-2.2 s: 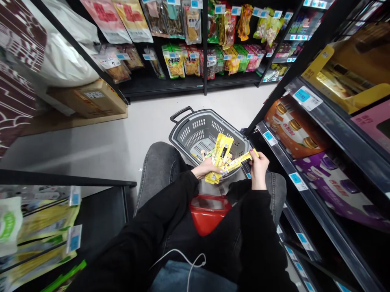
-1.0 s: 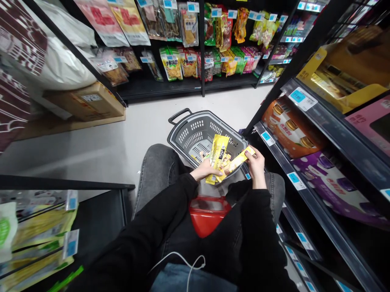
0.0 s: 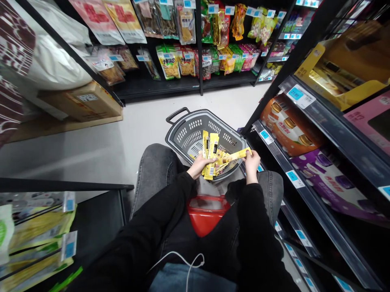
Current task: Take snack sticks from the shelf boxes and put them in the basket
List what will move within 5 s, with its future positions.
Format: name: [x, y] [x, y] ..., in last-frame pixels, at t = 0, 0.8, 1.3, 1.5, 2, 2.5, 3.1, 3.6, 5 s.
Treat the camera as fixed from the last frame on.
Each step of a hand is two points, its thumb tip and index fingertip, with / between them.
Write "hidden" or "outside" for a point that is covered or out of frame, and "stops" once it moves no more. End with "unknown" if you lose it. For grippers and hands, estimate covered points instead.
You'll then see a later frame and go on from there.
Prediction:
yellow snack stick: [212, 154] [230, 155] [230, 153] [228, 156] [233, 157] [233, 157] [241, 152] hidden hidden
yellow snack stick: hidden [218, 155] [217, 150] [215, 150] [213, 148] [213, 148] [209, 150] [216, 155] [231, 154]
left hand: [217, 160]/[216, 157] [221, 167]/[223, 160] [211, 154]/[220, 158] [213, 160]/[220, 162] [220, 165]/[219, 153] [220, 165]/[219, 152] [214, 157]/[209, 150] [212, 160]/[219, 156] [219, 161]/[217, 157]
right hand: [246, 151]/[247, 151] [238, 147]/[240, 149] [246, 146]/[245, 146] [246, 147]/[244, 147] [248, 147]/[247, 146] [248, 147]/[248, 147] [251, 148]/[252, 147] unknown

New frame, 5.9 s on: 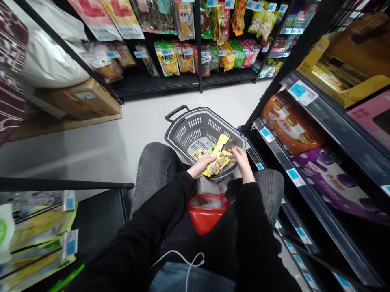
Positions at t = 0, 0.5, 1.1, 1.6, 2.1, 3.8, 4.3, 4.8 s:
yellow snack stick: [216, 154] [229, 152] [229, 151] [230, 151] [230, 155] hidden hidden hidden
left hand: [218, 158]/[222, 154] [219, 160]/[218, 154] [213, 154]/[215, 153] [220, 161]/[218, 156] [221, 164]/[218, 159] [209, 178]/[211, 174] unknown
right hand: [230, 148]/[229, 149] [238, 145]/[240, 150] [237, 145]/[238, 147] [225, 153]/[228, 148] [244, 145]/[245, 147] [325, 73]/[334, 70] [320, 72]/[327, 77] [376, 27]/[364, 29]

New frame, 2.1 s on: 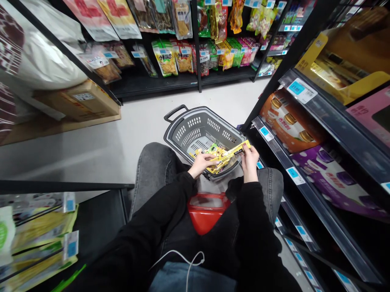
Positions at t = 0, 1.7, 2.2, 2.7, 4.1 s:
yellow snack stick: hidden hidden hidden outside [200, 150]
yellow snack stick: hidden hidden hidden outside [216, 164]
left hand: [220, 163]/[217, 159] [209, 178]/[210, 173] unknown
right hand: [243, 144]/[244, 146] [323, 70]/[332, 67] [319, 70]/[326, 74] [374, 23]/[362, 25] [204, 167]/[208, 164]

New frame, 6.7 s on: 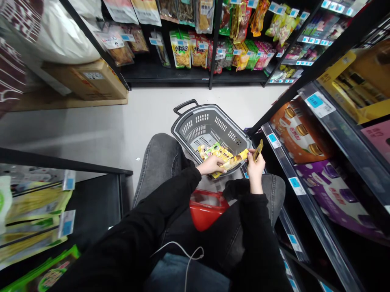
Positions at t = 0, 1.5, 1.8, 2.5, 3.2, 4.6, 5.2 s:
yellow snack stick: [232, 163] [216, 155] [222, 166] [238, 158] hidden hidden hidden
yellow snack stick: [257, 152] [231, 165] [240, 163] [265, 159] [246, 158] [236, 164] [238, 155]
left hand: [227, 173]/[218, 169] [223, 150]/[221, 147] [230, 165]/[230, 164] [224, 170]/[221, 172] [219, 177]/[217, 172] [231, 168]/[230, 175] [217, 172]/[215, 169]
right hand: [249, 153]/[248, 151] [226, 166]/[225, 162] unknown

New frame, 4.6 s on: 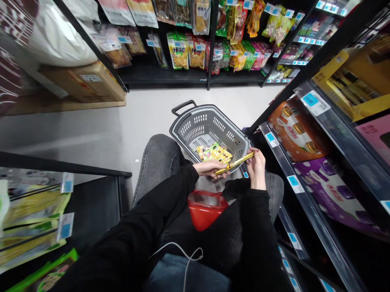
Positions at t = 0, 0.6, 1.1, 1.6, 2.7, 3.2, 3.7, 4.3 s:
yellow snack stick: [235, 164] [237, 155] hidden hidden hidden hidden hidden hidden
bunch of yellow snack sticks: hidden hidden hidden hidden hidden hidden outside [226, 150]
left hand: [229, 167]/[229, 174] [216, 172]/[214, 169] [214, 179]/[212, 173] [213, 177]/[212, 173] [210, 176]/[211, 170] [210, 175]/[210, 171] [212, 176]/[212, 172] [223, 155]/[223, 152]
right hand: [257, 149]/[250, 149] [246, 151]/[246, 149] unknown

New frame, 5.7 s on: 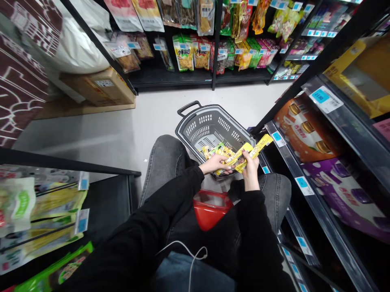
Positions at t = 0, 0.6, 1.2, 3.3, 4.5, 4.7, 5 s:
yellow snack stick: [234, 159] [241, 159] [218, 172] [237, 160] hidden hidden hidden
bunch of yellow snack sticks: [254, 152] [268, 155] [242, 151] [258, 152] [246, 152] [253, 152] [265, 154]
left hand: [234, 169]/[233, 166] [233, 169]/[233, 169] [232, 161]/[229, 165] [218, 181]/[220, 175] [235, 168]/[230, 170] [234, 170]/[229, 171] [233, 174]/[226, 174]
right hand: [243, 150]/[245, 152] [257, 150]/[259, 153] [230, 154]/[233, 152] [247, 153]/[249, 153] [233, 155]/[235, 151] [241, 152]/[244, 150] [254, 150]/[256, 149]

